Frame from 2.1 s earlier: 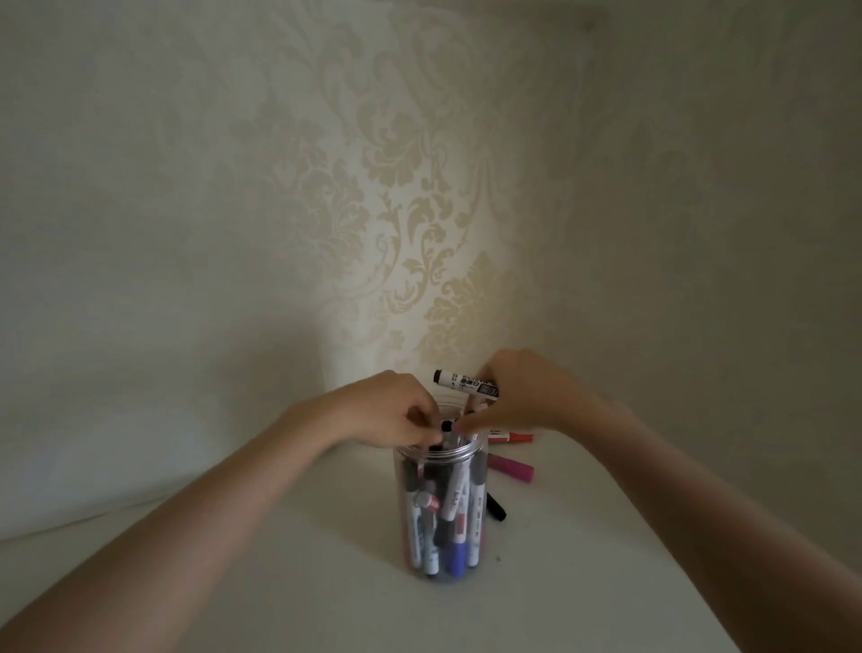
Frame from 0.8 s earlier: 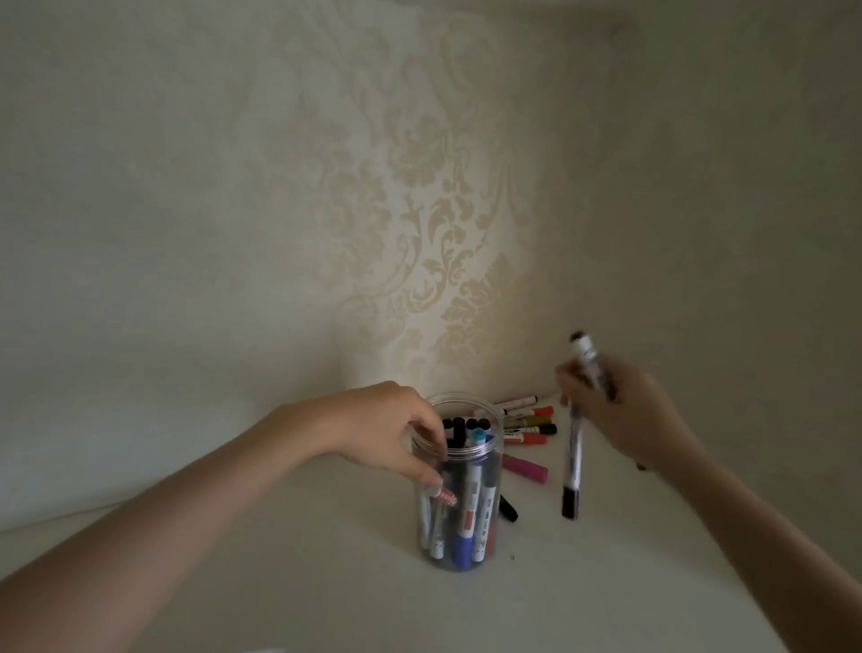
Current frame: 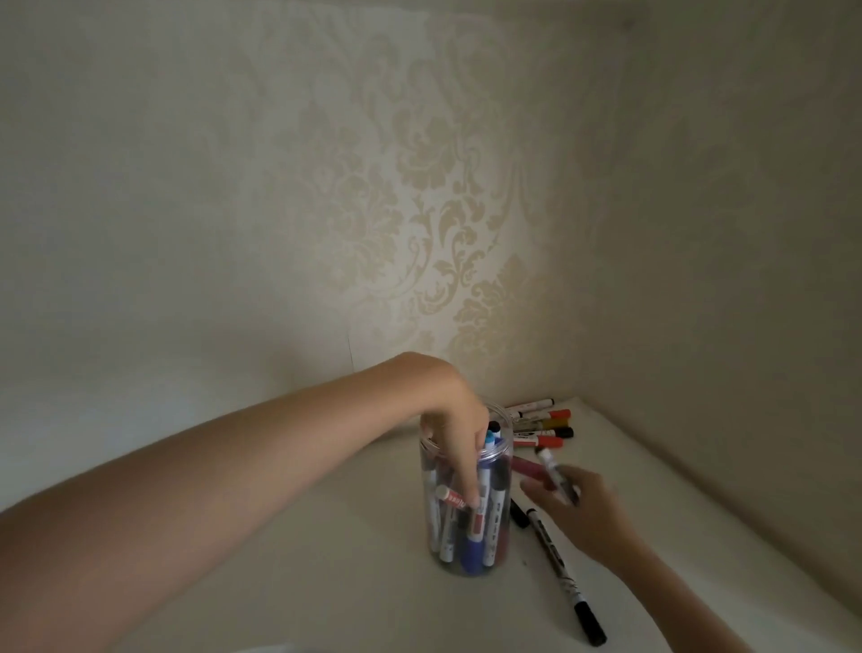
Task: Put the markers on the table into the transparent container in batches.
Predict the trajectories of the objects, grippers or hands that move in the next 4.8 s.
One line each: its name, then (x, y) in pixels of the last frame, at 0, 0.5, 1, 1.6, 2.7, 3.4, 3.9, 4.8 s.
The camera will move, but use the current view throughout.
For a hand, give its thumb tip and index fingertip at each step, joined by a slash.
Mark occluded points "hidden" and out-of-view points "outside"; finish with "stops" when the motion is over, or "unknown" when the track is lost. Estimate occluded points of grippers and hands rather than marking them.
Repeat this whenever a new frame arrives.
transparent plastic jar: (467, 498) (467, 498) (467, 498) (467, 498) (460, 496) (463, 497) (446, 483) (439, 477)
white marker with black ends and bold print: (562, 481) (539, 432) (551, 489) (687, 315) (512, 390) (481, 427) hidden hidden
slim white marker with black cap: (563, 575) (563, 575) (560, 580) (545, 357) hidden hidden hidden hidden
all-black marker: (517, 513) (517, 513) (517, 513) (517, 513) (517, 513) (517, 513) (517, 513) (440, 381)
left hand: (483, 504)/(460, 487) (494, 471)/(474, 464) (462, 391)/(466, 394) (477, 449)/(479, 438) (448, 445)/(460, 439) (468, 488)/(454, 377) (439, 465)/(449, 370) (449, 465)/(434, 350)
right hand: (520, 484)/(529, 488) (503, 421)/(492, 398) (520, 512)/(543, 504) (600, 309)/(614, 301) (519, 389)/(498, 387) (468, 440)/(472, 418) (531, 496)/(545, 486) (433, 351)/(445, 361)

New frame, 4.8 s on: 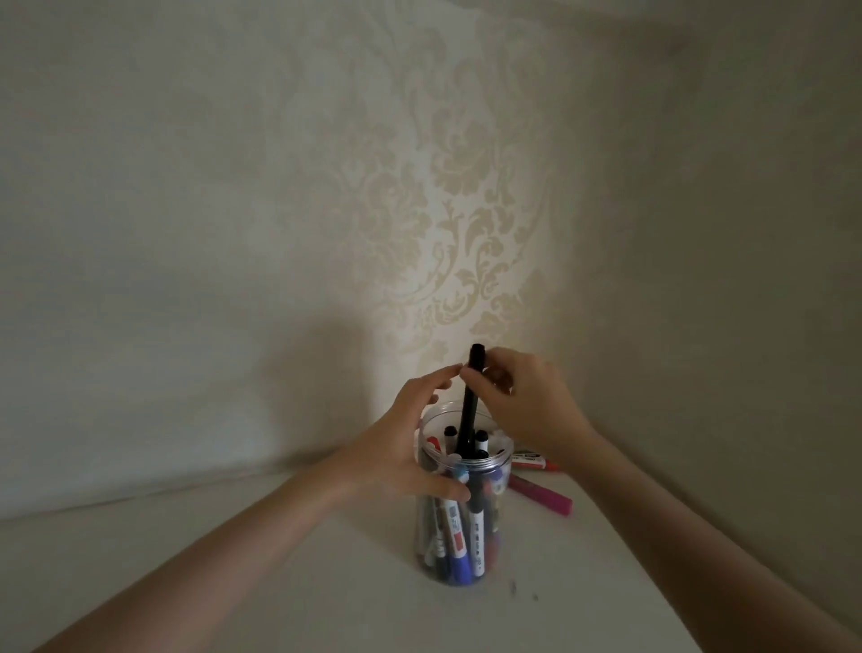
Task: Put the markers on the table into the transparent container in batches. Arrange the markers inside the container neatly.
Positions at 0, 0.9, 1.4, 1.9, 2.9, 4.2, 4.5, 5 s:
transparent plastic jar: (462, 504) (459, 503) (448, 480) (438, 469) (482, 523) stops
all-black marker: (470, 400) (434, 428) hidden hidden hidden hidden hidden hidden
pink marker: (539, 494) (539, 494) (539, 494) (524, 478) (551, 523) (481, 383) (477, 428) (471, 434)
white marker with black cap: (547, 456) (547, 456) (547, 456) hidden hidden (588, 431) (591, 450) (540, 456)
red and gold marker pair: (533, 462) (533, 462) (533, 462) (526, 454) (551, 501) (609, 401) (597, 410) (527, 417)
left hand: (474, 492)/(460, 365) (450, 486)/(436, 370) (437, 454)/(413, 363) (447, 472)/(426, 361) (487, 530)/(482, 390) (421, 335)/(425, 326) (451, 376)/(451, 358) (468, 391)/(468, 374)
right hand: (461, 366)/(471, 378) (420, 398)/(420, 397) (531, 387)/(531, 394) (508, 490)/(528, 442) (564, 535)/(566, 511) (606, 427)/(587, 391) (599, 423)/(567, 407) (549, 415)/(528, 426)

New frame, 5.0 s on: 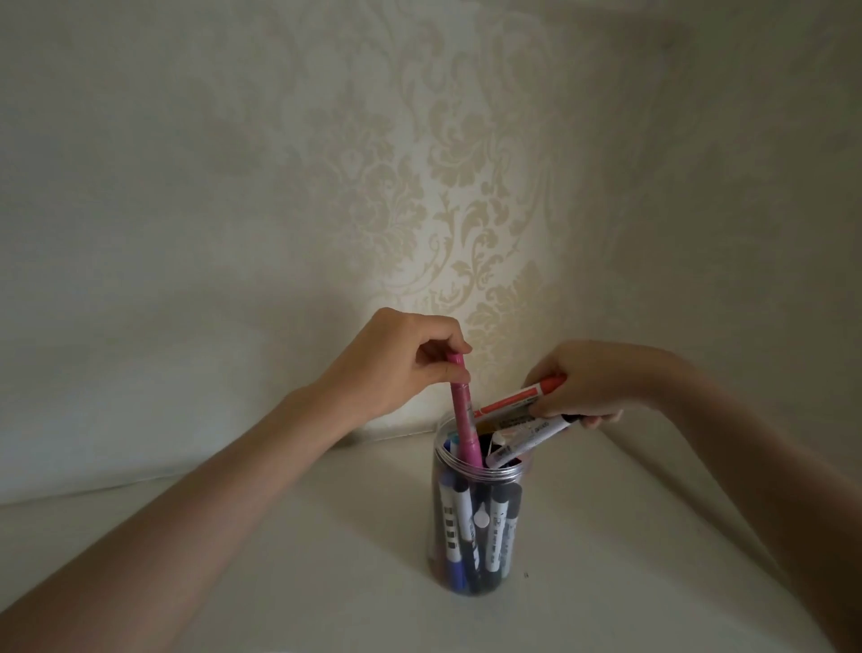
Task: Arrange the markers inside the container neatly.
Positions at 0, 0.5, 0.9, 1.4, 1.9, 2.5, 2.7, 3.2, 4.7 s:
transparent plastic jar: (475, 513) (475, 513) (475, 513) (475, 513) (475, 513) (475, 513) (475, 513) (475, 513) (487, 478)
pink marker: (465, 415) (476, 418) (470, 416) (478, 410) (479, 407) (481, 407) (485, 407) (482, 401) (485, 423)
white marker with black cap: (531, 439) (512, 424) (486, 422) (527, 401) (515, 414) (564, 507) (555, 526) (559, 555) hidden
red and gold marker pair: (519, 401) (502, 354) (457, 324) (518, 286) (505, 306) (610, 441) (572, 499) (617, 531) (617, 531)
left hand: (463, 378)/(463, 362) (480, 390)/(485, 379) (468, 390)/(464, 384) (472, 382)/(463, 374) (474, 386)/(467, 376) (476, 380)/(484, 361) (477, 382)/(488, 362) (482, 381)/(483, 357) (473, 404)/(468, 396)
right hand: (540, 401)/(520, 411) (509, 354)/(502, 358) (470, 332)/(465, 325) (531, 300)/(526, 283) (514, 324)/(509, 311) (613, 471)/(609, 465) (583, 519)/(576, 501) (474, 498)/(522, 390) (467, 509)/(506, 412)

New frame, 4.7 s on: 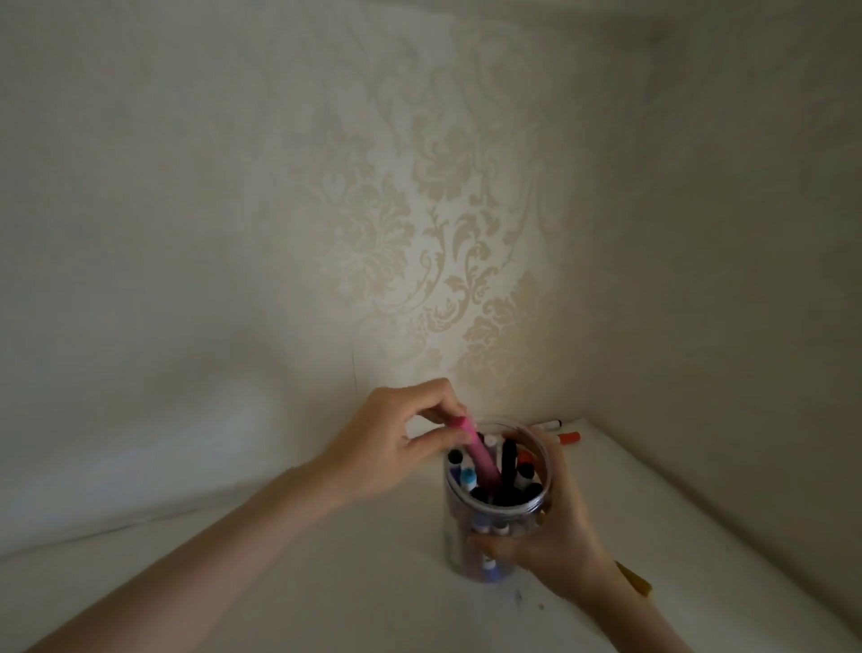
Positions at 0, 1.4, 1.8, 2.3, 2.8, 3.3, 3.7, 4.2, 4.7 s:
pink marker: (480, 455) (466, 483) (459, 488) (451, 495) stops
left hand: (470, 430)/(463, 421) (475, 453)/(457, 487) (473, 435)/(418, 472) (479, 464)/(472, 463) (490, 452)/(481, 444) (497, 511)/(514, 480) (517, 489)/(515, 476) (490, 508)/(490, 492) (480, 510)/(489, 508)
right hand: (471, 542)/(508, 433) (474, 552)/(505, 438) (460, 553)/(487, 431) (463, 554)/(494, 434) (465, 552)/(497, 441) (461, 554)/(492, 439) (468, 542)/(497, 433) (460, 559)/(495, 446) (451, 564)/(499, 450)

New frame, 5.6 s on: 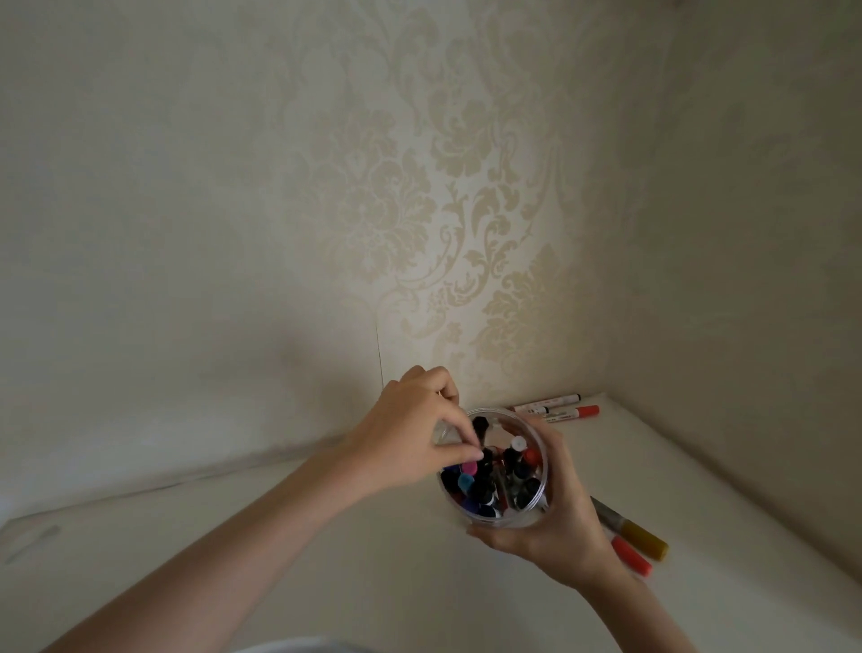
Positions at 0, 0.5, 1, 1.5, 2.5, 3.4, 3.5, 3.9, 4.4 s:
transparent plastic jar: (493, 470) (492, 479) (508, 468) (505, 466) (484, 462) (476, 469) (476, 473) (467, 486) (484, 461)
white marker with red stripe: hidden hidden hidden hidden (477, 434) (474, 480) (474, 480) hidden hidden
left hand: (488, 455)/(485, 444) (491, 478)/(496, 458) (511, 478)/(508, 489) (480, 482)/(522, 485) (471, 416)/(488, 404) (460, 447)/(479, 447) (464, 461)/(474, 459) (470, 509)/(477, 446) (483, 445)/(463, 432)
right hand: (471, 530)/(507, 417) (466, 544)/(501, 427) (467, 521)/(504, 410) (468, 519)/(499, 408) (472, 518)/(495, 411) (457, 539)/(484, 416) (459, 539)/(484, 413) (446, 543)/(470, 424) (457, 526)/(490, 411)

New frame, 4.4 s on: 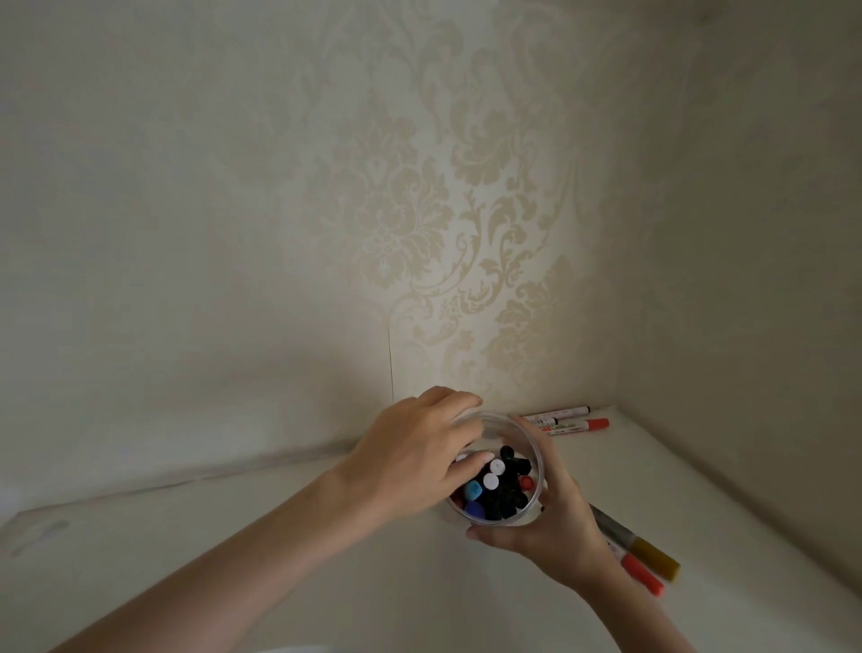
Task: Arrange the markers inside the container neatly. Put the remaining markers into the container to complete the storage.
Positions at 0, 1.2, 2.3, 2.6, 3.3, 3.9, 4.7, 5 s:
transparent plastic jar: (497, 473) (495, 500) (462, 478) (481, 457) (475, 489) (480, 486) (483, 473) (485, 484)
white marker with black cap: hidden hidden hidden (597, 568) (609, 558) (505, 482) hidden hidden
red and gold marker pair: (633, 553) (633, 553) (633, 553) (633, 553) (633, 553) (632, 537) (631, 518) (518, 480)
left hand: (498, 457)/(476, 442) (522, 473)/(501, 469) (466, 510)/(479, 435) (482, 519)/(474, 395) (484, 547)/(469, 431) (499, 540)/(481, 427) (490, 525)/(474, 420) (513, 534)/(487, 423)
right hand: (468, 537)/(503, 422) (458, 545)/(487, 424) (461, 536)/(474, 418) (511, 526)/(526, 417) (618, 571)/(608, 537) (509, 523)/(506, 476) (618, 553)/(608, 506) (529, 470)/(510, 443)

